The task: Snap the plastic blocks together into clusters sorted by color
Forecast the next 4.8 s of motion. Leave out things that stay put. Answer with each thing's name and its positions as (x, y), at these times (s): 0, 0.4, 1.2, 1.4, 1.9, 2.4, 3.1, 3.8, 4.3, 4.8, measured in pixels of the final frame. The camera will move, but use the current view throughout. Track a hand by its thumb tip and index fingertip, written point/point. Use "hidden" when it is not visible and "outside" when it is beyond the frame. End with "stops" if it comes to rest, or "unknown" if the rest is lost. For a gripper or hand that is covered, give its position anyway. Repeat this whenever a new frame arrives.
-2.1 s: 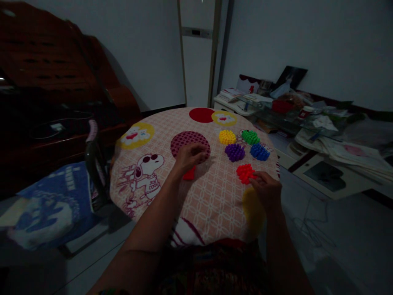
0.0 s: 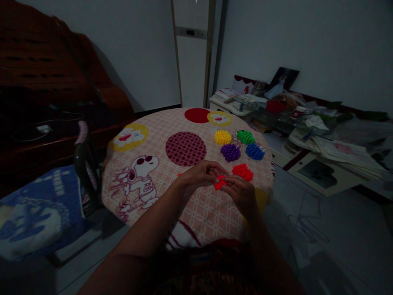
red plastic block: (220, 183) (222, 183) (255, 165) (259, 167) (251, 176) (251, 178) hidden hidden hidden hidden
red plastic block: (179, 175) (179, 175) (179, 175) (179, 175) (179, 175) (179, 175) (179, 175) (198, 180) (217, 184) (238, 182)
left hand: (220, 183)/(226, 175) (221, 183)/(226, 175) (218, 172)/(221, 166) (218, 172)/(220, 165) (218, 172)/(220, 166) (215, 169)/(217, 163) (187, 179)/(189, 172) (203, 176)/(202, 176) (219, 179)/(216, 184) (231, 181)/(230, 183)
right hand: (222, 187)/(221, 182) (224, 187)/(223, 180) (256, 167)/(255, 161) (260, 168)/(261, 164) (251, 178)/(254, 178) (250, 181)/(252, 176) (249, 179)/(250, 175) (217, 191)/(217, 184) (215, 189)/(215, 180) (240, 187)/(239, 186)

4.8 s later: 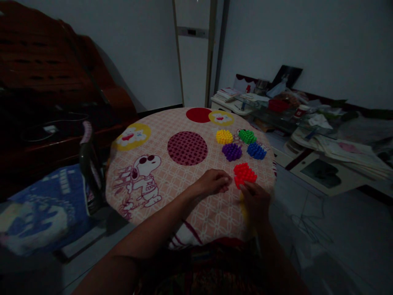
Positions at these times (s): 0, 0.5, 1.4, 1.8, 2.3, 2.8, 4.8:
red block cluster: (245, 174) (245, 174) (245, 174) (250, 177) (181, 141) (174, 149) hidden
purple block cluster: (232, 152) (232, 152) (232, 152) (232, 152) (190, 135) (189, 136) hidden
blue block cluster: (256, 152) (256, 152) (256, 152) (252, 150) (191, 156) (191, 159) hidden
yellow block cluster: (224, 137) (224, 137) (224, 137) (224, 137) (224, 137) (224, 137) (200, 126)
green block cluster: (247, 136) (247, 136) (247, 136) (247, 136) (247, 136) hidden (169, 127)
left hand: (232, 180)/(231, 182) (238, 186)/(238, 181) (230, 181)/(231, 172) (250, 185)/(253, 173) (184, 143)/(181, 134) (180, 144)/(171, 133) (166, 143)/(168, 139)
right hand: (241, 186)/(241, 185) (244, 183)/(246, 188) (269, 173)/(269, 172) (254, 144)/(257, 141) (187, 143)/(185, 135) unknown

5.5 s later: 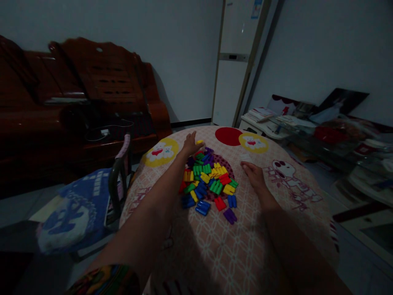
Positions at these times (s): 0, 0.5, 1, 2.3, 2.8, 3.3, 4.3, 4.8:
small yellow block: hidden hidden (229, 176) (253, 165) stops
yellow plastic block: hidden hidden hidden hidden (217, 175) (235, 173) (241, 159) (260, 165)
yellow plastic block: hidden hidden hidden hidden hidden (215, 176) (230, 176) (230, 174)
left hand: (205, 144)/(198, 133) (212, 161)/(213, 159) (271, 241)/(265, 238) (255, 226)/(260, 215) (249, 216)/(250, 218) (250, 207)/(252, 211) (229, 177)/(230, 170) (232, 177)/(230, 172)
right hand: (243, 166)/(240, 163) (222, 176)/(218, 167) (230, 179)/(230, 180) (252, 163)/(253, 165) (218, 175)/(214, 170) (237, 169)/(236, 164) (245, 159)/(248, 157) (262, 165)/(264, 165)

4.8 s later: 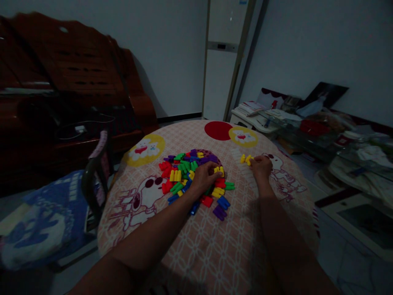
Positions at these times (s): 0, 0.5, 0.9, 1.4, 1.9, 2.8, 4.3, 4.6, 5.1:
yellow plastic block: (219, 170) (220, 172) (220, 171) (221, 168) (253, 158) (248, 161) hidden hidden hidden
yellow plastic block: hidden hidden hidden hidden hidden (206, 174) (225, 158) (259, 155) (253, 160)
left hand: (221, 173)/(219, 169) (222, 175)/(220, 170) (221, 175)/(220, 168) (220, 173)/(219, 166) (216, 172)/(219, 165) (204, 175)/(206, 171) (212, 164)/(210, 163) (208, 163)/(209, 160) (207, 163)/(209, 161)
right hand: (251, 160)/(253, 160) (245, 163)/(246, 158) (247, 158)/(247, 152) (226, 167)/(226, 165) (255, 158)/(255, 160) (223, 165)/(223, 169) (230, 156)/(230, 155) (256, 154)/(260, 154) (251, 163)/(254, 159)

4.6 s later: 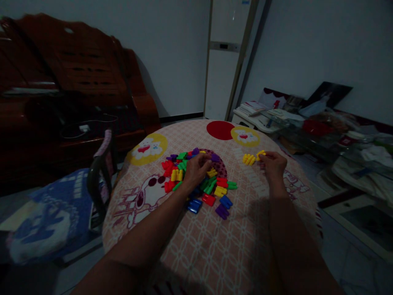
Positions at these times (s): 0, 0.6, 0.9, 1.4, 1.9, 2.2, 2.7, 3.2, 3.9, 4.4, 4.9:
yellow plastic block: (212, 173) (212, 173) (212, 173) (213, 172) (219, 166) (252, 160) (252, 163) hidden hidden hidden hidden
yellow plastic block: hidden hidden hidden hidden hidden hidden hidden (203, 176) (217, 177) (265, 155) (264, 165)
left hand: (211, 161)/(211, 159) (210, 162)/(211, 160) (206, 160)/(207, 157) (213, 176)/(213, 170) (213, 170)/(216, 164) (211, 169)/(215, 165) (208, 169)/(213, 163) (200, 174)/(201, 170) (218, 172)/(217, 170) (215, 168)/(215, 168) (216, 169)/(216, 169)
right hand: (259, 154)/(262, 153) (253, 162)/(256, 158) unknown

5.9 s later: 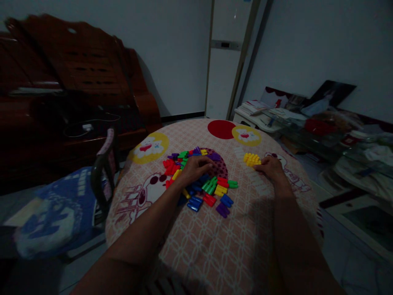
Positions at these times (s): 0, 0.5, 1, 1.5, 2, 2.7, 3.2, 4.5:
yellow plastic block: (221, 191) (221, 191) (223, 188) (219, 173) (249, 158) (251, 158) hidden hidden
left hand: (213, 165)/(213, 166) (219, 189)/(220, 188) (221, 191)/(221, 184) (220, 176)/(217, 172) (219, 175)/(222, 165) (219, 174)/(222, 165) (218, 175)/(223, 168) (180, 176)/(181, 172)
right hand: (252, 166)/(262, 164) (253, 154)/(260, 160) (224, 172)/(226, 176) (220, 171)/(219, 171) (254, 161)/(250, 158) (258, 160)/(252, 157) (245, 169)/(253, 150) (241, 157)/(242, 147)

